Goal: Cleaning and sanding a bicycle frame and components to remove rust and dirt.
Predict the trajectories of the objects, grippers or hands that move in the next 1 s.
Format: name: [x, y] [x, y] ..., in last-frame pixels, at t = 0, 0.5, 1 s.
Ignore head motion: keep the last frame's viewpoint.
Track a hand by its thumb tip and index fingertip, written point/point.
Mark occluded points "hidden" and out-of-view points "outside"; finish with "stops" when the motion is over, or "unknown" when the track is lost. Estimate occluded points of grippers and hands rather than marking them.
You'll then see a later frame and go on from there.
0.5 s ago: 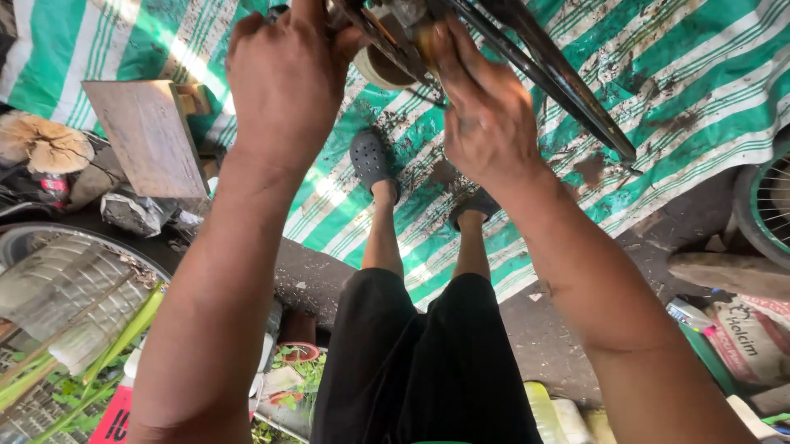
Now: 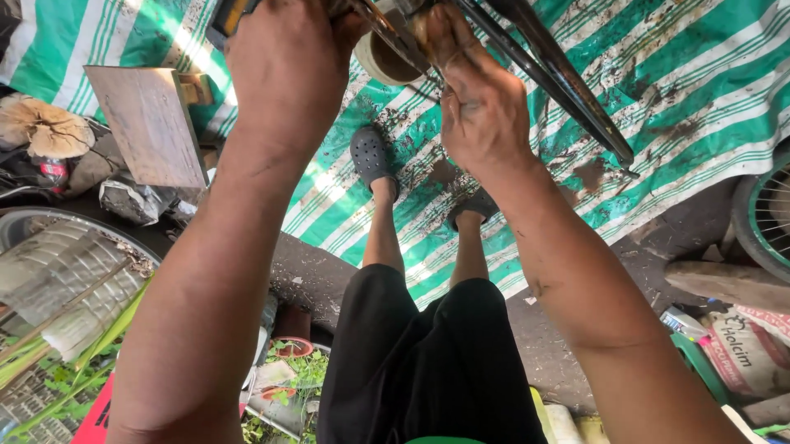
dirty yellow scrubbing sponge: [425, 30] [610, 45] [533, 43]
right hand: [452, 75]/[443, 25] [596, 105]/[612, 51] [517, 58]/[522, 22]

